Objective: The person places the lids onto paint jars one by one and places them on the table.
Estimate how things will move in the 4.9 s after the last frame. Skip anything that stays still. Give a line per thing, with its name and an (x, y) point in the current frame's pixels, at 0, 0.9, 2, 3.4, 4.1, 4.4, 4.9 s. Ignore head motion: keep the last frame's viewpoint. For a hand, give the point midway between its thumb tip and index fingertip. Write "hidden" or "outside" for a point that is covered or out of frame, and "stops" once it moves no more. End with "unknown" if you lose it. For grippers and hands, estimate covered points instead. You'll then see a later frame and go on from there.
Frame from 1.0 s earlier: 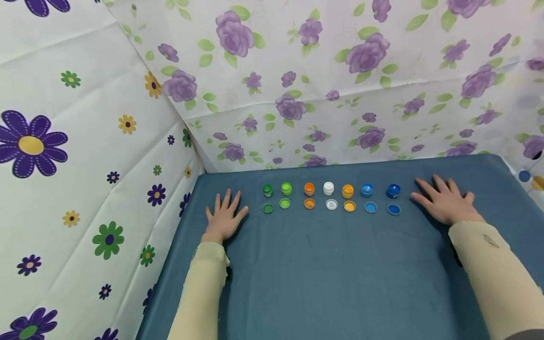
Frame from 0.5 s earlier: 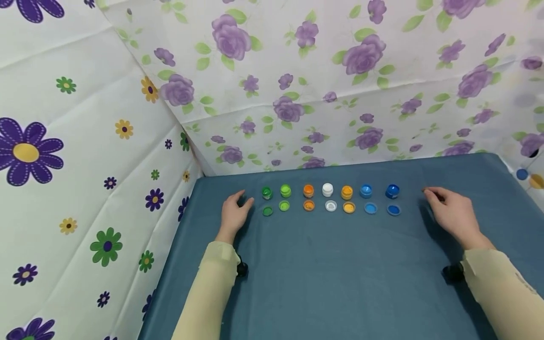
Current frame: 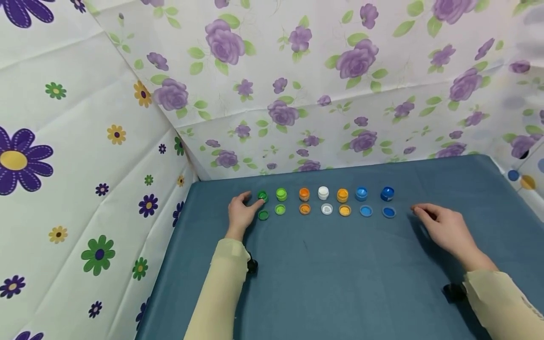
dark green paint jar: (263, 196) (262, 196) (252, 213) (252, 219) (280, 218) (286, 220) (289, 223)
dark green jar lid: (264, 215) (264, 215) (264, 215) (265, 218) (308, 212) (308, 212) (298, 218)
left hand: (253, 195) (259, 195) (251, 211) (248, 212) (274, 214) (282, 216) (285, 218)
right hand: (406, 207) (400, 208) (312, 214) (262, 222) (298, 208) (299, 211) (292, 217)

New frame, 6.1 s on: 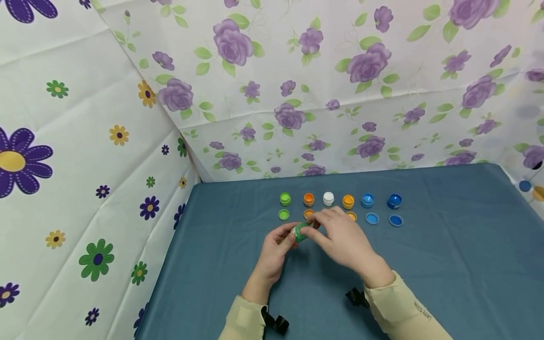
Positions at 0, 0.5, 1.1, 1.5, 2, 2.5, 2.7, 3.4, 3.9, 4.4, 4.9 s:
right hand: (299, 224) (299, 226) (298, 230) (297, 230) (297, 231) (301, 224) (300, 229) (301, 235) (303, 234) (303, 234) (297, 229)

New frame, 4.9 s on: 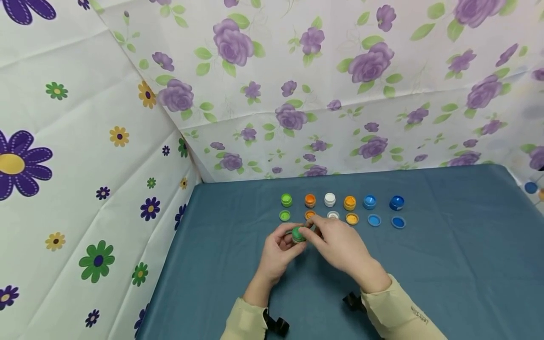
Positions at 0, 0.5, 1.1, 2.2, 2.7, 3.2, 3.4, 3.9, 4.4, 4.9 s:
dark green paint jar: (298, 236) (270, 234) (250, 221) stops
dark green jar lid: (298, 232) (269, 230) (250, 218) stops
light green paint jar: (286, 200) (286, 200) (286, 200) (286, 200) (286, 200) (286, 200) (286, 200) (286, 200) (281, 198) (274, 223)
left hand: (300, 232) (272, 229) (253, 219) (252, 217) (258, 204) (281, 197) (284, 196) (285, 198) (281, 195) (274, 217)
right hand: (298, 231) (312, 224) (312, 230) (315, 235) (318, 234) (317, 237) (318, 238) (315, 239) (312, 238) (301, 230)

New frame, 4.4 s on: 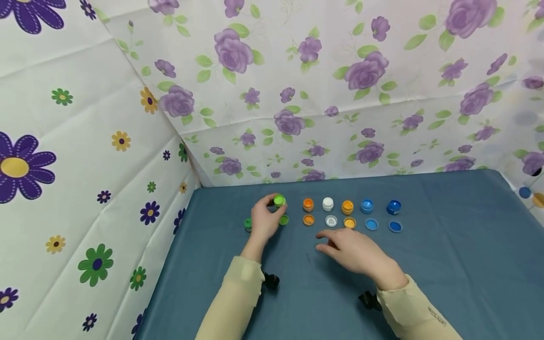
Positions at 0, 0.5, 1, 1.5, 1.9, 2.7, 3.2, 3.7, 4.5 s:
light green paint jar: (280, 201) (273, 225) (265, 228) (269, 232) (267, 232) (269, 233) (273, 234) (278, 234) (284, 235)
light green jar lid: (284, 220) (284, 220) (284, 220) (281, 220) (283, 225) (288, 234) (299, 229) (312, 224) (299, 228)
left hand: (280, 199) (273, 221) (265, 225) (267, 229) (265, 228) (267, 231) (271, 231) (277, 232) (282, 232)
right hand: (311, 242) (300, 233) (285, 222) (275, 219) (274, 223) (280, 234) (308, 234) (303, 222) (291, 226)

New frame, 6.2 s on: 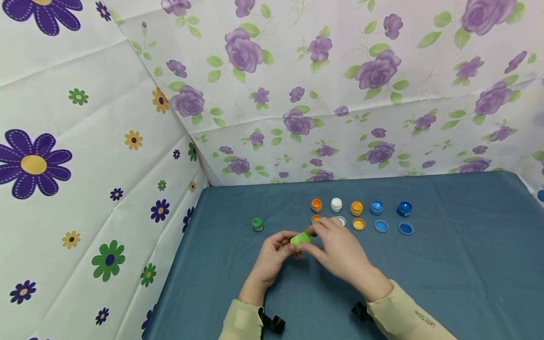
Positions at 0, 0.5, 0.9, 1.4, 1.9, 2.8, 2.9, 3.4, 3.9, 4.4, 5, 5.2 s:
right hand: (299, 243) (305, 233) (298, 233) (296, 235) (305, 242) (296, 241) (297, 242) (303, 243) (303, 242) (302, 244) (300, 240) (309, 233)

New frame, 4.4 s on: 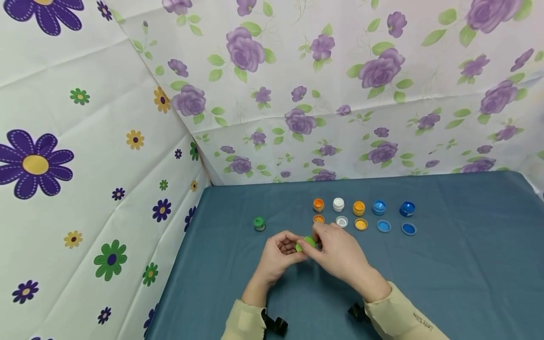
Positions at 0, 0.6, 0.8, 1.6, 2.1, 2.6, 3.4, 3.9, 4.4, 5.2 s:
light green paint jar: (301, 246) (301, 246) (300, 243) (271, 220) (272, 222) stops
light green jar lid: (309, 241) (305, 240) (301, 239) (272, 217) (272, 218) stops
left hand: (303, 246) (304, 243) (301, 240) (272, 217) (271, 218) (273, 222) (275, 217) (308, 202) (316, 203) (309, 201)
right hand: (304, 244) (302, 241) (310, 234) (333, 236) (333, 239) (329, 237) stops

